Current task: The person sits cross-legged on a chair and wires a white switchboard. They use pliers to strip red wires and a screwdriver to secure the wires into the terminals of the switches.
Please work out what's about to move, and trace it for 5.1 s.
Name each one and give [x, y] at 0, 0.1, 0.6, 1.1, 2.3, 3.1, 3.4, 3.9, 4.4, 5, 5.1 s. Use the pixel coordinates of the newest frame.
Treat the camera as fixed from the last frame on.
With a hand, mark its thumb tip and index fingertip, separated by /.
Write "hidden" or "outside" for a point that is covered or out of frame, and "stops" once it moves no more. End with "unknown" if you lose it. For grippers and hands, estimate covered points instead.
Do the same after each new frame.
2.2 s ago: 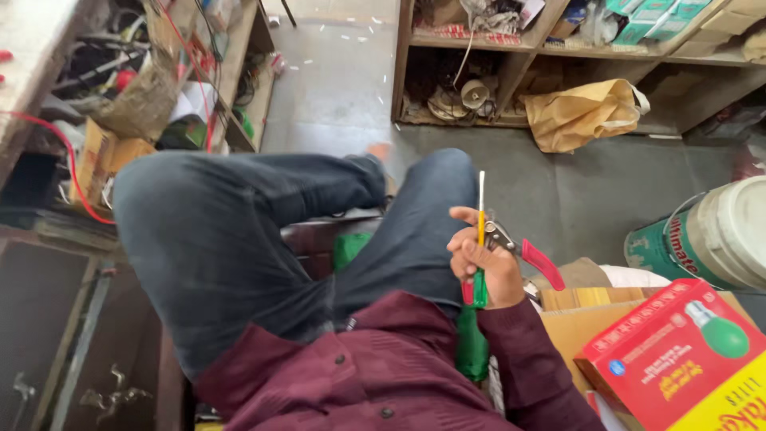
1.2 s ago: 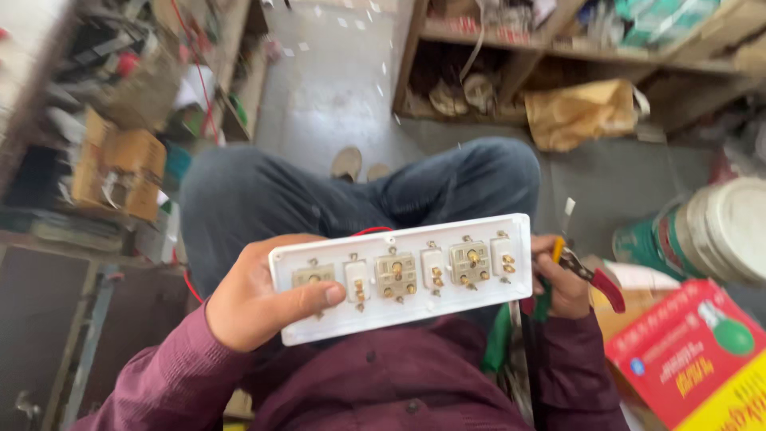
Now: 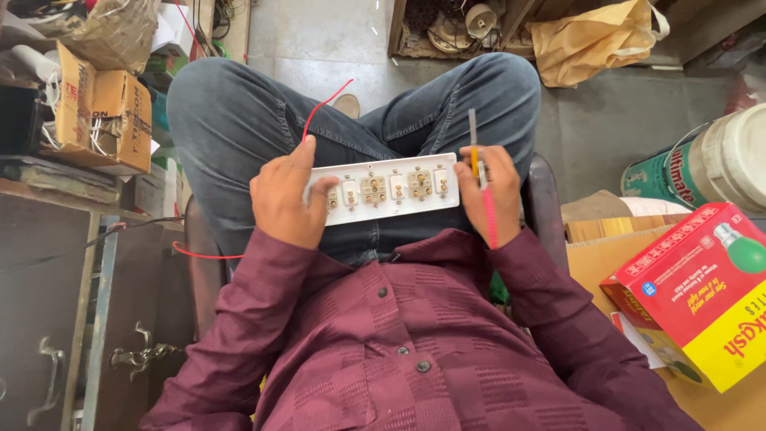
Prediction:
white switchboard: [377, 189] [376, 184] [376, 184] [387, 156] [370, 152] stops
red-handled pliers: [486, 195] [504, 205] [431, 251] [434, 246] [474, 238] [472, 220] [474, 202] [448, 206] [440, 207] [419, 199] [429, 201]
green and yellow screwdriver: [475, 165] [499, 163] [404, 219] stops
long red wire: [233, 256] [222, 257] [216, 263] [244, 253] [249, 262] [247, 275] [240, 276] [256, 240] [252, 240] [248, 235] [245, 236]
left hand: [328, 176]/[307, 137] [301, 166]/[288, 133] [287, 202]/[297, 170] [316, 174]/[319, 148] [396, 261]/[394, 253] [417, 255]/[425, 253] [418, 215]/[424, 214] [408, 192]/[415, 184] [421, 205]/[405, 197] [413, 189]/[386, 197] [408, 180]/[380, 195]
right hand: [463, 164]/[469, 152] [475, 171]/[480, 165] [420, 229]/[405, 217] [432, 227]/[403, 216] [475, 262]/[442, 232] [469, 230]/[451, 208] [465, 245]/[446, 187] [451, 228]/[444, 176] [441, 224]/[442, 188] [424, 239]/[408, 199] [426, 229]/[416, 191]

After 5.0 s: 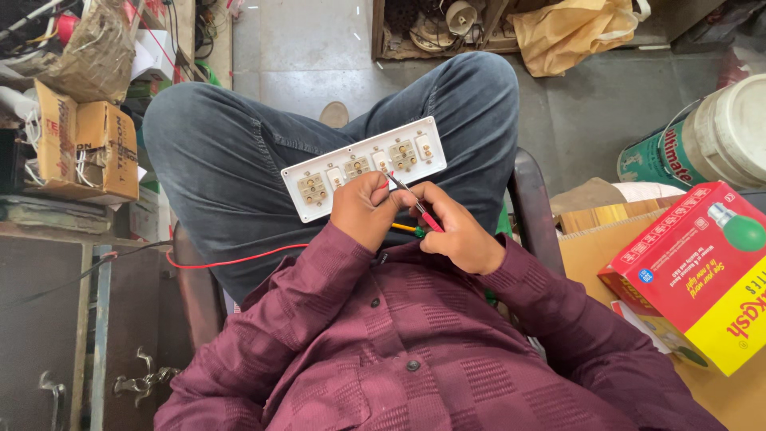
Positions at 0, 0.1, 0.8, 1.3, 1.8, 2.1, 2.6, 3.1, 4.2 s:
red-handled pliers: [416, 206] [427, 208] [419, 212] [419, 218] [436, 204] [425, 209] [426, 209] [414, 231] [415, 239]
long red wire: [245, 259] [242, 260] [231, 247] [212, 247] [230, 255] [223, 262] stops
short red wire piece: hidden hidden hidden hidden [371, 211] [389, 192] [389, 188] [362, 209] [370, 215]
left hand: [410, 196]/[383, 206] [404, 188]/[377, 204] [376, 188]/[406, 154] [377, 194]/[408, 179] [385, 196]/[391, 188] [390, 200]/[394, 190] [388, 199]/[392, 190] [365, 188]/[370, 183] [378, 197]/[380, 191]
right hand: [425, 246]/[405, 207] [426, 235]/[413, 198] [432, 237]/[410, 185] [434, 245]/[410, 208] [444, 232]/[428, 184] [433, 228]/[420, 178] [434, 228]/[424, 196] [415, 252]/[418, 202] [386, 206]/[389, 206]

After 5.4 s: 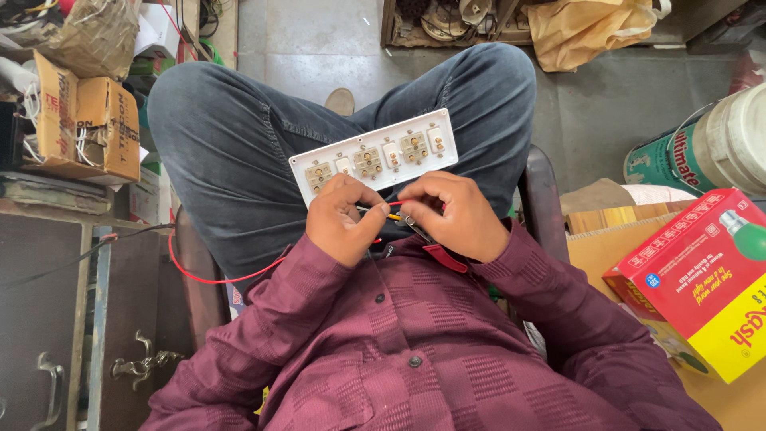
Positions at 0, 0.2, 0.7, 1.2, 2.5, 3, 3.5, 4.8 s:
white switchboard: [373, 159] [373, 159] [376, 164] [380, 173] [382, 175] [381, 174] [380, 174] [374, 175]
short red wire piece: [396, 202] [387, 204] [363, 183] [359, 198] [356, 201] [353, 206] [352, 204] hidden
left hand: [383, 211]/[379, 208] [363, 200]/[356, 196] [336, 201]/[325, 167] [338, 217]/[337, 195] [343, 216]/[333, 199] [344, 213]/[336, 206] [339, 214]/[336, 195] [342, 217]/[341, 208]
right hand: [407, 209]/[407, 203] [401, 208]/[401, 201] [366, 189]/[368, 184] [370, 201]/[368, 196] [365, 203]/[363, 200] [369, 206]/[362, 204] [361, 206]/[364, 202] [359, 212]/[340, 204]

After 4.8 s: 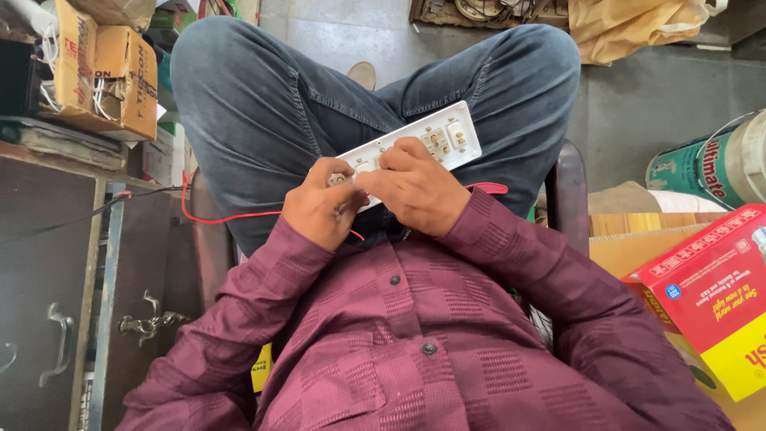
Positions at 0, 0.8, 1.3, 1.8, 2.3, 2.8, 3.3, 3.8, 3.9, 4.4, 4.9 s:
green and yellow screwdriver: hidden hidden hidden hidden hidden hidden hidden [433, 211] [438, 211] [534, 189] [429, 176]
left hand: [361, 199]/[361, 190] [363, 200]/[363, 184] [361, 204]/[365, 191] [361, 197]/[359, 184] [361, 203]/[358, 193] [362, 201]/[355, 192] [362, 190]/[355, 182] [366, 213]/[357, 164] [366, 211]/[355, 160] [370, 194]/[363, 172] [375, 189]/[369, 170]
right hand: [380, 196]/[362, 185] [373, 187]/[372, 167] [382, 189]/[381, 173] [377, 182]/[375, 175] [380, 185]/[375, 171] [401, 170]/[394, 157] [374, 189]/[373, 175] [465, 232]/[470, 215] [470, 237]/[476, 219] [572, 196]/[579, 179] [465, 181]/[464, 164]

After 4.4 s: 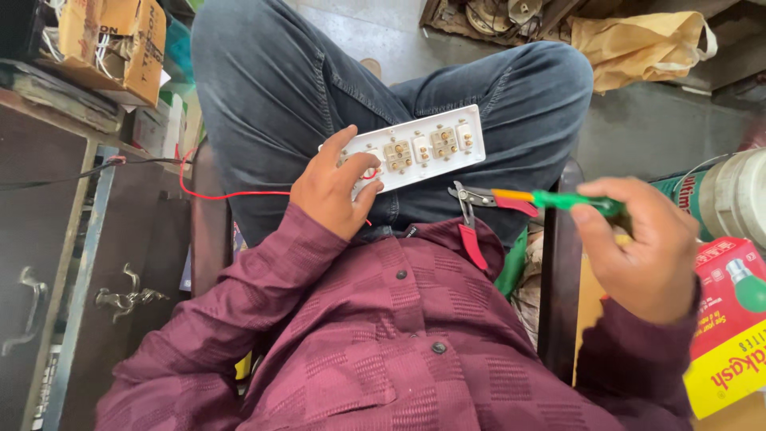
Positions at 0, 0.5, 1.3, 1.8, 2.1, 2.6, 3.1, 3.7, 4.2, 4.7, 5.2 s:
green and yellow screwdriver: [539, 199] [444, 174] [433, 173] [423, 179] [407, 179] [401, 183] [403, 176] [417, 175] [410, 183] [408, 184] [387, 186]
left hand: [376, 187]/[371, 164] [381, 183]/[378, 163] [378, 184]/[378, 163] [375, 187]/[376, 163] [366, 207]/[354, 141] [351, 209]/[339, 147] [351, 207]/[337, 146] [359, 205]/[347, 158] [360, 191]/[360, 179] stops
right hand: [575, 209]/[582, 193] [478, 183]/[479, 165] [458, 183]/[468, 165] [432, 195]/[454, 178] [423, 210]/[422, 183] [428, 218]/[426, 198] [429, 204]/[428, 186] [432, 194]/[438, 179] [429, 202]/[428, 181] [422, 197]/[426, 181] [413, 210]/[406, 193]

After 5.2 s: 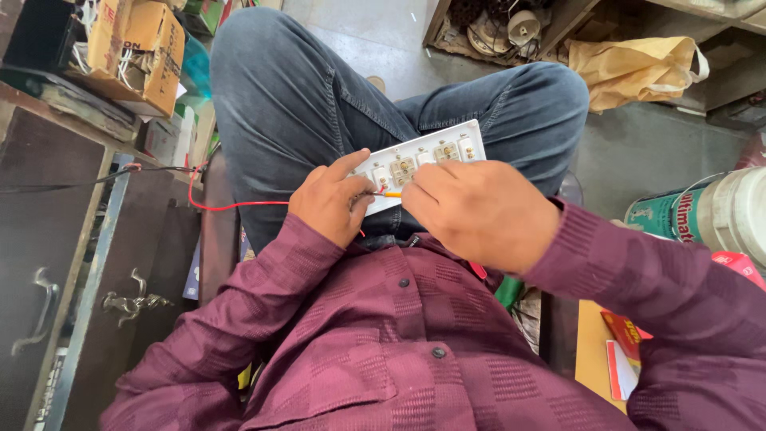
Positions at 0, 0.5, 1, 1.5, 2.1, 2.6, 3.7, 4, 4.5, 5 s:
red-handled pliers: [478, 268] [478, 268] [478, 268] [478, 268] [478, 268] [478, 268] [491, 206] [489, 204] [465, 206] [490, 200]
green and yellow screwdriver: [400, 195] [387, 195] [395, 192] [392, 195] [395, 199] [404, 234] stops
long red wire: [247, 204] [247, 204] [247, 204] [247, 204] [247, 204] [254, 199] [287, 198] stops
left hand: [369, 203]/[369, 191] [369, 202]/[371, 190] [367, 200]/[375, 189] [366, 200]/[373, 190] [363, 200]/[369, 190] [346, 180]/[363, 162] [418, 188]/[426, 184] [418, 187]/[422, 183] [428, 187]/[398, 196] [407, 167]/[419, 151]
right hand: [424, 219]/[418, 202] [419, 211]/[420, 201] [425, 208]/[427, 202] [422, 213]/[424, 201] [415, 213]/[426, 207] [433, 237]/[438, 220] [456, 226]/[458, 174] [452, 220]/[456, 178] [438, 229]/[433, 192] [456, 223]/[452, 172]

